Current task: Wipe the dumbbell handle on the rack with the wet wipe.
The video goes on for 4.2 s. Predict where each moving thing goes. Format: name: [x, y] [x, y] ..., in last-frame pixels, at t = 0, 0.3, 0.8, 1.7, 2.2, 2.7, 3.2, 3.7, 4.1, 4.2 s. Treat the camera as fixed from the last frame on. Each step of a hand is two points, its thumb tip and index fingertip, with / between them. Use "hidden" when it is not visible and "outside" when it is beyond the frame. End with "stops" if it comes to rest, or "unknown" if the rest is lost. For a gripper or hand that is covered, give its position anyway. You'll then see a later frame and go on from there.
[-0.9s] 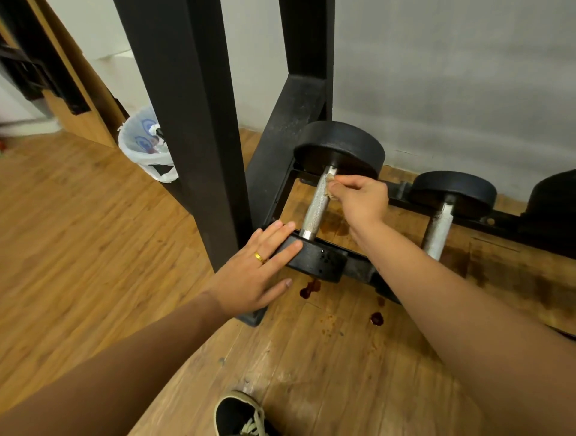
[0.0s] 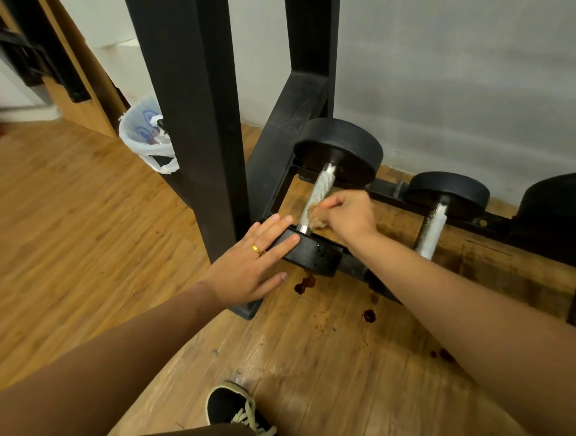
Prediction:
crumpled stained wet wipe: [317, 217] [309, 228] [320, 201] [309, 207] [303, 210] hidden hidden hidden hidden hidden
right hand: [313, 211]/[314, 209] [310, 227]/[309, 221] [319, 202]/[319, 186] [353, 219]/[307, 200] [349, 240]/[299, 221] [338, 205]/[304, 173] [330, 210]/[293, 190] [314, 226]/[293, 218] [322, 223]/[289, 206] [319, 231]/[284, 218]

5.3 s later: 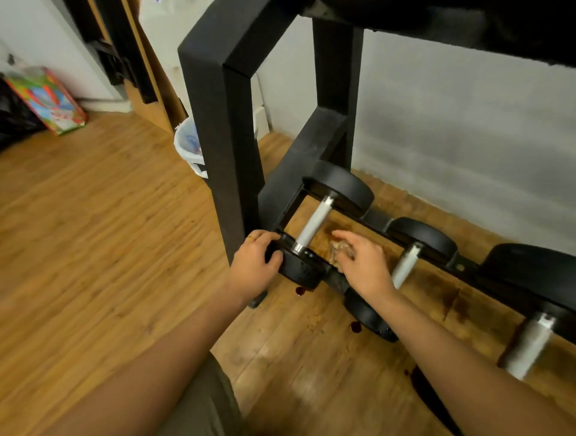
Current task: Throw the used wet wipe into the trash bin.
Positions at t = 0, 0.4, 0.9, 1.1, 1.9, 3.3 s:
crumpled stained wet wipe: [340, 251] [356, 305] [302, 315] [136, 261] [5, 10] outside
left hand: [280, 249]/[281, 235] [205, 320]/[214, 307] outside unknown
right hand: [340, 248]/[334, 231] [353, 303]/[343, 292] [300, 294]/[278, 275] [135, 233]/[125, 231] outside/[18, 1] outside

